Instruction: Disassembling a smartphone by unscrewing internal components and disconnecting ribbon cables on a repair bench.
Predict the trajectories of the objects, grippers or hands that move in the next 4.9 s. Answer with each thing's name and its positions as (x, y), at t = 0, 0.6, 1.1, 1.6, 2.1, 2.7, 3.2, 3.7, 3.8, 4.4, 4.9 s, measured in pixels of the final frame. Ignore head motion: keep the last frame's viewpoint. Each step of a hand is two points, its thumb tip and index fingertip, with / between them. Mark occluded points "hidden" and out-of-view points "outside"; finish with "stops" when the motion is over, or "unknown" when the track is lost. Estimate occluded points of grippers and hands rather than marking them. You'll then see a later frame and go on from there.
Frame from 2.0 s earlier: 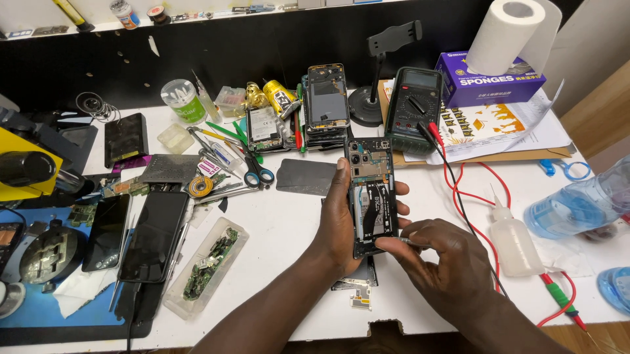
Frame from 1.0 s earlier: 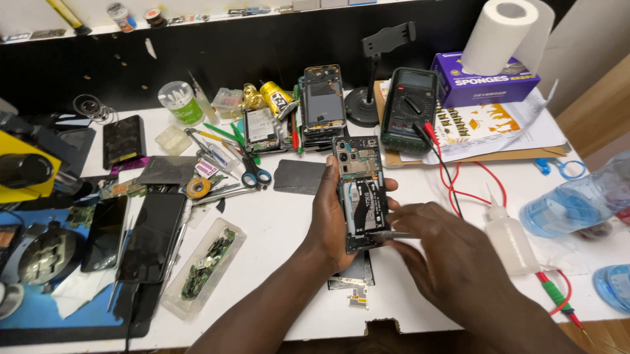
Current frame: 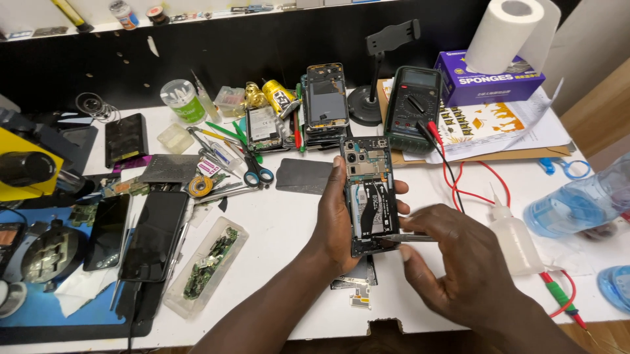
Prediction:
opened smartphone with exposed battery: (370, 196) (372, 200) (378, 206) (372, 203) (368, 198) (390, 201) (373, 198) (384, 200) (374, 201) (363, 192) (385, 205)
precision screwdriver with blue cap: (408, 237) (419, 239) (421, 253) (425, 245) (437, 236) (393, 253) (387, 246) (389, 254) (388, 252) (401, 243) (387, 257)
black phone speaker cover: (374, 247) (372, 252) (373, 260) (373, 258) (375, 252) hidden hidden hidden hidden (363, 242) hidden
left hand: (337, 157)/(404, 188) (340, 162)/(394, 176) (350, 165)/(398, 175) (340, 163)/(403, 189) (335, 158)/(393, 175) (375, 191)/(406, 183) (354, 168)/(393, 178) (373, 176)/(396, 183) (356, 168)/(393, 183) (333, 154)/(387, 173) (377, 180)/(400, 178)
right hand: (403, 250)/(411, 223) (396, 253)/(420, 219) (386, 254)/(400, 246) (390, 254)/(406, 228) (408, 247)/(421, 232) (389, 261)/(386, 254) (385, 251)/(373, 243) (391, 259)/(380, 249) (387, 255)/(376, 245) (386, 242)/(381, 235) (388, 260)/(382, 253)

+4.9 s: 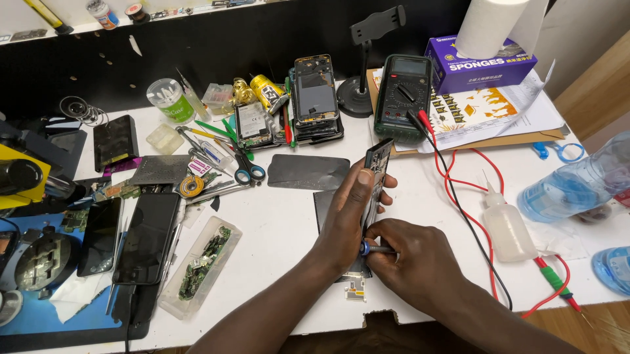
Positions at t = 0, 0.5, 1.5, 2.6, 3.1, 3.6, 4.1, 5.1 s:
opened smartphone with exposed battery: (374, 197) (360, 198) (346, 184) (341, 184) (344, 184) stops
precision screwdriver with blue cap: (380, 249) (374, 245) (422, 225) (389, 236) (399, 231) (397, 239) (412, 237) (401, 236)
left hand: (365, 172)/(390, 169) (347, 158)/(376, 168) (307, 145)/(379, 163) (302, 150)/(360, 155) (304, 148)/(360, 151) (309, 151)/(361, 155) (310, 149)/(364, 153) (310, 152)/(377, 167)
right hand: (381, 252)/(375, 245) (375, 255)/(371, 250) (398, 234)/(431, 189) (387, 245)/(402, 234) (383, 250)/(405, 228) (401, 243)/(399, 237) (402, 241)/(408, 233) (388, 240)/(385, 237)

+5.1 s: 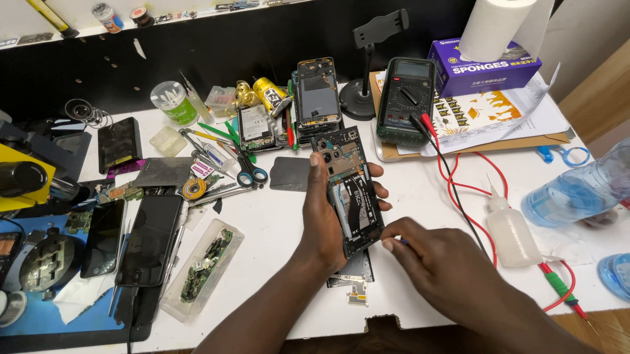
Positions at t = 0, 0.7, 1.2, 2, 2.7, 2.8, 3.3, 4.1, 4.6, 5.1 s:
opened smartphone with exposed battery: (349, 191) (367, 201) (364, 199) (345, 190) (352, 197) (352, 197) (357, 202) (356, 200) stops
precision screwdriver with blue cap: (403, 241) (395, 247) (392, 248) (388, 251) (401, 260) (401, 260) (377, 259) (386, 254) (380, 256) (393, 252)
left hand: (311, 157)/(378, 172) (346, 197)/(372, 155) (343, 180)/(381, 179) (311, 158)/(362, 161) (314, 158)/(382, 178) (314, 157)/(381, 177) (324, 163)/(384, 183) (320, 160)/(377, 179) (317, 159)/(365, 169) (317, 159)/(368, 172)
right hand: (389, 245)/(386, 241) (379, 246)/(377, 246) (379, 249)/(380, 250) (375, 250)/(367, 249) (397, 263)/(395, 250) (398, 263)/(395, 249) (376, 266)/(378, 258) (380, 262)/(394, 248) (388, 263)/(395, 254) (374, 278)/(388, 243)

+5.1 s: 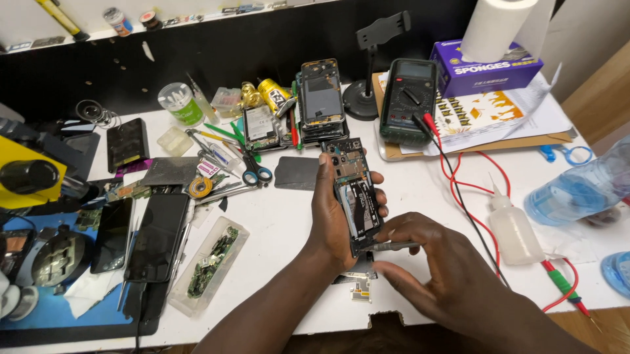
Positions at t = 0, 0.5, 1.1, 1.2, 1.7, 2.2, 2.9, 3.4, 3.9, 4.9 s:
opened smartphone with exposed battery: (355, 196) (355, 195) (356, 194) (359, 194) (338, 182) (340, 181) (356, 192) (370, 205) (366, 203) (363, 199)
precision screwdriver with blue cap: (396, 246) (404, 239) (417, 233) (415, 231) (406, 220) (399, 221) (436, 217) (407, 242) (404, 252) (392, 250)
black phone speaker cover: (367, 243) (367, 243) (366, 242) (365, 242) (354, 228) (358, 228) (367, 240) (371, 259) (369, 257) (372, 251)
left hand: (322, 157)/(372, 170) (321, 157)/(378, 178) (326, 153)/(383, 178) (330, 152)/(387, 183) (303, 147)/(356, 159) (304, 146)/(349, 142) (318, 150)/(383, 175) (338, 161)/(402, 191) (334, 161)/(398, 190) (329, 156)/(380, 160)
right hand: (378, 272)/(391, 237) (393, 255)/(403, 230) (420, 212)/(415, 211) (420, 211)/(416, 207) (393, 228)/(402, 196) (389, 214)/(397, 223) (416, 220)/(425, 194) (386, 251)/(416, 213) (378, 255)/(413, 247) (390, 257)/(400, 251)

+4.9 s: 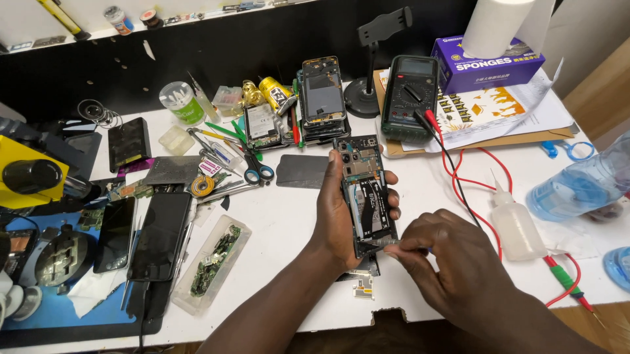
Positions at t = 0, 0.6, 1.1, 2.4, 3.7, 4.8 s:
opened smartphone with exposed battery: (365, 196) (365, 198) (362, 193) (345, 177) (366, 188) (389, 208)
precision screwdriver with blue cap: (395, 245) (409, 246) (421, 227) (387, 247) (434, 203) (429, 205)
black phone speaker cover: (375, 247) (375, 250) (372, 246) (365, 227) (375, 240) (389, 259)
left hand: (331, 153)/(382, 156) (333, 154)/(397, 183) (328, 152)/(387, 174) (299, 144)/(360, 125) (327, 145)/(393, 154) (362, 163)/(424, 189)
right hand: (393, 252)/(402, 246) (392, 245)/(406, 234) (396, 243)/(418, 197) (374, 257)/(368, 258) (410, 222)/(457, 158) (417, 203)/(426, 157)

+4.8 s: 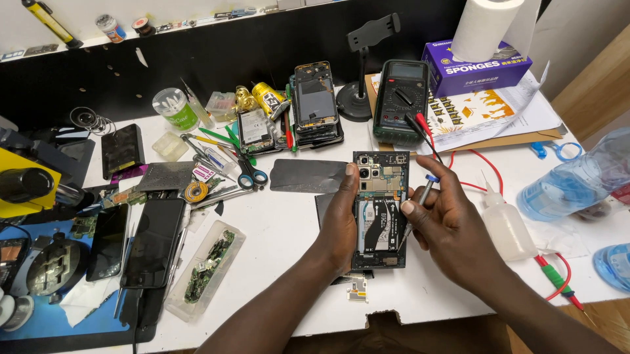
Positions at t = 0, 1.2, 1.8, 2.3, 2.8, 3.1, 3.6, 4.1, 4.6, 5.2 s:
opened smartphone with exposed battery: (379, 210) (367, 202) (354, 195) (352, 195) (356, 196) (349, 196) (345, 191) (340, 188) (351, 193) (361, 205)
precision screwdriver with blue cap: (418, 206) (414, 203) (413, 215) (386, 253) (389, 254) (388, 262) (397, 274) (390, 285) (380, 276) hidden
black phone speaker cover: (379, 262) (378, 251) (367, 242) (364, 243) (367, 249) (369, 254) (372, 262) (360, 274) (355, 267) hidden
left hand: (351, 166)/(413, 191) (343, 170)/(384, 176) (324, 157)/(375, 169) (323, 157)/(370, 168) (326, 159)/(379, 174) (317, 155)/(373, 165) (309, 152)/(359, 156) (304, 152)/(354, 162) (309, 152)/(384, 167) (324, 158)/(378, 140)
right hand: (406, 205)/(415, 160) (404, 195)/(409, 171) (402, 225)/(390, 212) (379, 249)/(369, 230) (377, 250)/(385, 248) (377, 246)/(385, 251) (379, 256)/(392, 261) (378, 269)/(385, 276) (364, 273)/(371, 268) (385, 263)/(382, 260)

